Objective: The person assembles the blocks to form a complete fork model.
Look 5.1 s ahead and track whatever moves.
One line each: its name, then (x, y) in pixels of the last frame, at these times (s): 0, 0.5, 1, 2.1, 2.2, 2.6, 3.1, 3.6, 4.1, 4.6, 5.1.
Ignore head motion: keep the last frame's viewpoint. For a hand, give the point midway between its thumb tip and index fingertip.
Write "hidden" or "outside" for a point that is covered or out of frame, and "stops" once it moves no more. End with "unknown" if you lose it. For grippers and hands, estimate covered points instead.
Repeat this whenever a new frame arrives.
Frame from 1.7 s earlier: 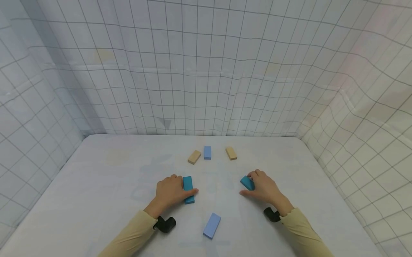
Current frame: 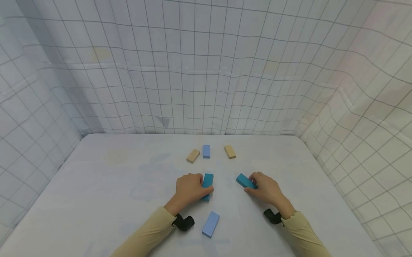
teal rectangular block: (247, 183) (244, 181) (242, 180) (227, 172) (226, 171) (223, 169) (221, 168) (219, 168) (215, 167) stops
left hand: (197, 188) (203, 188) (204, 188) (209, 193) stops
right hand: (241, 185) (237, 183) (235, 182) (221, 174) (220, 173) (216, 170) (217, 169) (219, 170) (214, 169) stops

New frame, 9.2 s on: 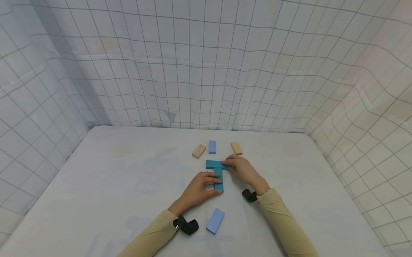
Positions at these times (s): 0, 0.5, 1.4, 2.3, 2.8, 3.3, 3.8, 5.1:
light blue rectangular block: (215, 221) (215, 221) (215, 221) (215, 221) (215, 221) (215, 221) (215, 221) (226, 215)
right hand: (218, 165) (218, 165) (219, 165) (220, 166) (218, 167) (216, 176) (209, 207) (218, 215)

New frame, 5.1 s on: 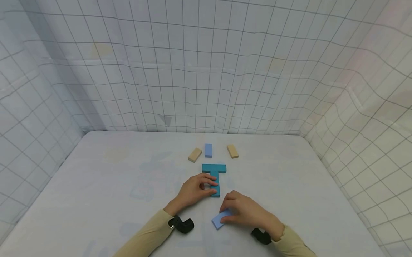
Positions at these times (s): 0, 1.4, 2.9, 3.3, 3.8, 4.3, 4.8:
light blue rectangular block: (223, 218) (235, 209) (224, 216) (220, 214) (217, 212) (217, 209) (216, 209)
right hand: (214, 218) (221, 209) (218, 218) (214, 217) (212, 217) stops

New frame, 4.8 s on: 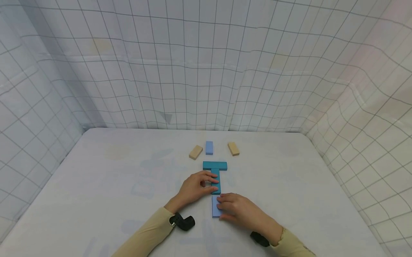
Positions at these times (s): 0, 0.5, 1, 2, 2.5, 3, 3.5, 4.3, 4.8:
right hand: (212, 212) (212, 211) (211, 210) (212, 210) (212, 210) (214, 212) (214, 212) (222, 204) (221, 191)

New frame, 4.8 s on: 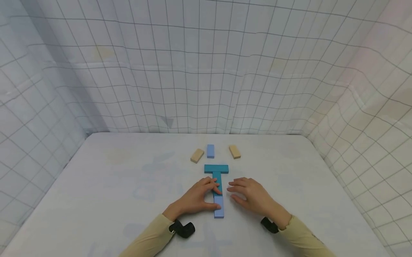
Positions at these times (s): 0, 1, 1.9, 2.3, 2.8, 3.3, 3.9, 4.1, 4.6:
right hand: (223, 194) (226, 194) (227, 195) (227, 196) (226, 186) (225, 159) (226, 154) (226, 155) (224, 160)

